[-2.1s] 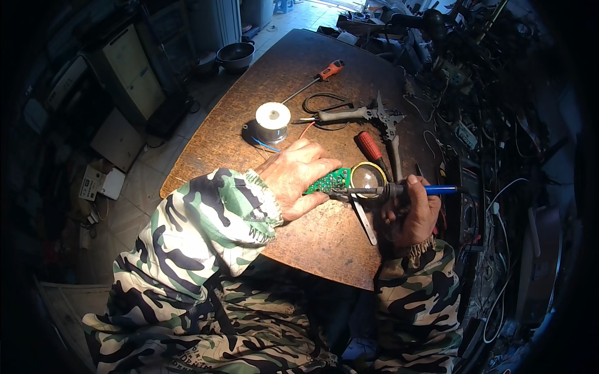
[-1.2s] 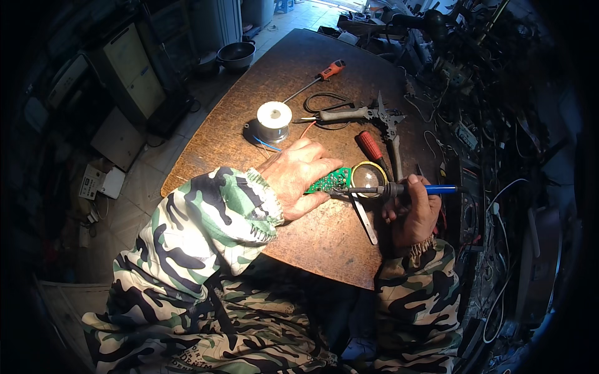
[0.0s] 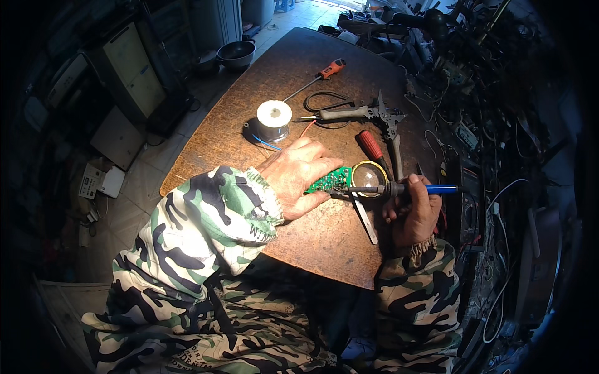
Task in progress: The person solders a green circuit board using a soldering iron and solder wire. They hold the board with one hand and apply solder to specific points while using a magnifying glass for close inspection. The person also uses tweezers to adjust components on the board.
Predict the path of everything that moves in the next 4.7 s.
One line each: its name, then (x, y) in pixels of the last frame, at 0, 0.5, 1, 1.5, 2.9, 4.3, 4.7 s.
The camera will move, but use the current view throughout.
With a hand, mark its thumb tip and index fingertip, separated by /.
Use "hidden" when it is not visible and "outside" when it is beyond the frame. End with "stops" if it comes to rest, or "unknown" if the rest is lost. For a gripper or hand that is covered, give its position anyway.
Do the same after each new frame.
blue-handled soldering iron: (402, 189) (402, 188) (410, 187) (414, 186) (402, 191) stops
left hand: (322, 195)/(341, 163) (322, 198)/(339, 164) (324, 194)/(339, 160) (331, 187)/(335, 160) (320, 189)/(329, 156) (317, 189)/(330, 158) (319, 189)/(328, 162)
right hand: (414, 174)/(402, 184) (414, 174)/(402, 184) (424, 172)/(412, 183) (431, 173)/(417, 180) (418, 177)/(405, 185) stops

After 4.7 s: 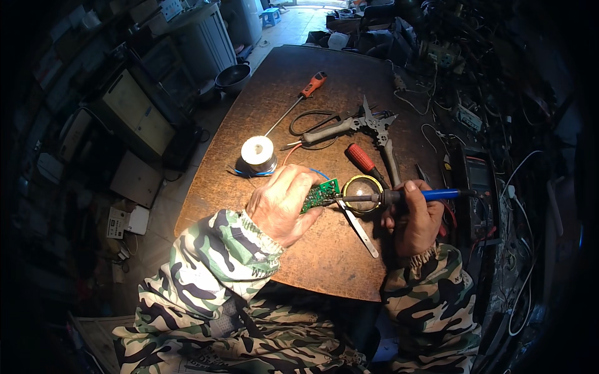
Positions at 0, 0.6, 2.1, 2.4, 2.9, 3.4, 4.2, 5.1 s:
green circuit board with wires: (319, 195) (313, 177) (377, 161) (373, 166) (366, 179) (362, 185) (361, 191) (351, 208)
blue-handled soldering iron: (398, 196) (400, 202) (428, 161) (423, 161) (411, 167) (403, 169) (400, 169) (394, 179)
metal tweezers: (358, 229) (358, 229) (358, 229) (361, 254) (295, 154) (281, 163) (277, 162) (319, 142)
left hand: (317, 207)/(319, 181) (332, 193)/(311, 166) (343, 234)/(363, 224) (350, 244)/(361, 233) (295, 148)/(301, 131) (309, 164)/(305, 147) (294, 162)/(295, 148) (317, 114)/(326, 137)
right hand: (411, 180)/(400, 191) (378, 190)/(388, 166) (400, 167)/(413, 139) (398, 170)/(409, 140) (393, 179)/(398, 148) (391, 182)/(389, 152) (388, 187)/(385, 155) (378, 200)/(375, 163)

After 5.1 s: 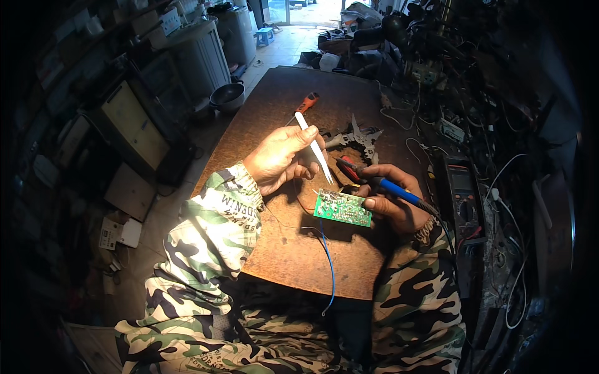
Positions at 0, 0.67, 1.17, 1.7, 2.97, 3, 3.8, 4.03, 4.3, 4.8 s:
metal tweezers: (314, 148) (318, 154) (322, 155) (318, 156) (322, 160) (322, 160) (319, 160) (320, 160) (323, 158) (315, 158)
left hand: (312, 126)/(320, 146) (316, 133)/(325, 153) (318, 133)/(326, 154) (318, 136)/(326, 155) (326, 145)/(330, 159) (326, 145)/(330, 159) (330, 163)/(328, 158) (331, 170)/(331, 167) (329, 166)/(331, 165) (321, 171)/(321, 165)
right hand: (366, 200)/(363, 169) (368, 201)/(364, 170) (369, 202)/(365, 172) (366, 201)/(362, 171) (365, 204)/(361, 172) (364, 204)/(361, 172) (364, 203)/(361, 172) (363, 202)/(359, 170) (363, 203)/(358, 172) (355, 203)/(354, 171)

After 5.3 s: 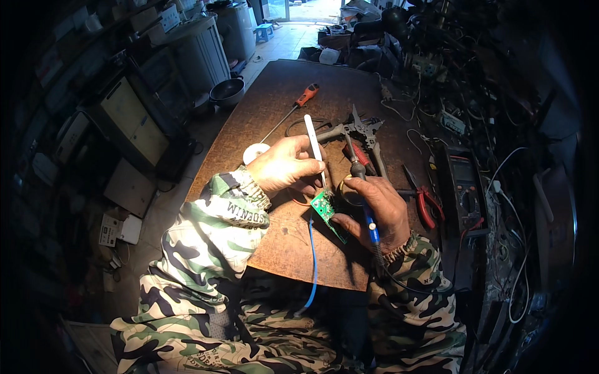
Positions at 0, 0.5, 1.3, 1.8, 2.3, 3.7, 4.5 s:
blue-handled soldering iron: (363, 194) (355, 208) (351, 203) (351, 203) (351, 203) (349, 203) (390, 225)
metal tweezers: (316, 151) (312, 149) (312, 152) (314, 153) (314, 156) (313, 155) (321, 164)
left hand: (324, 166)/(323, 159) (320, 161)/(320, 155) (320, 159)/(318, 156) (320, 154)/(321, 159) (322, 163)/(321, 164) (321, 175)/(320, 162) (327, 183)/(325, 172)
right hand: (338, 216)/(351, 178) (335, 231)/(345, 198) (345, 213)/(339, 193) (343, 214)/(339, 193) (344, 214)/(339, 193) (341, 216)/(338, 192) (380, 225)/(385, 194)

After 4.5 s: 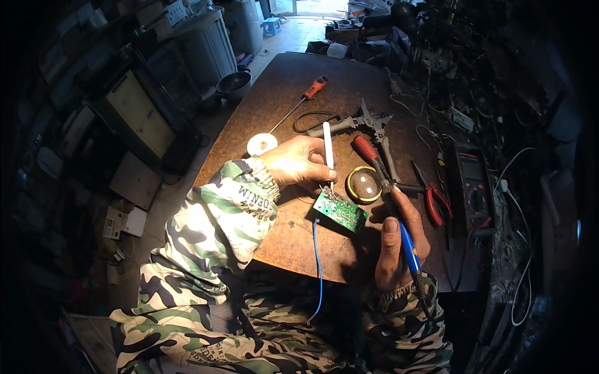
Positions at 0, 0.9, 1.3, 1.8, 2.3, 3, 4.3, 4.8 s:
green circuit board with wires: (341, 210) (336, 212) (336, 211) (337, 212) (337, 214) (340, 213) (334, 221) (329, 221)
blue-handled soldering iron: (399, 220) (363, 238) (362, 247) (361, 252) (360, 257) (372, 242) (388, 258) (369, 274)
left hand: (335, 176)/(333, 165) (338, 177)/(334, 170) (337, 172)/(333, 166) (337, 172)/(333, 167) (337, 173)/(334, 168) (337, 161)/(334, 155) (326, 218)/(335, 198) (321, 218)/(325, 198)
right hand: (389, 219)/(394, 189) (346, 242)/(351, 224) (349, 247)/(367, 218) (342, 255)/(357, 229) (350, 262)/(361, 235) (354, 246)/(357, 229) (369, 281)/(386, 243) (356, 281)/(376, 263)

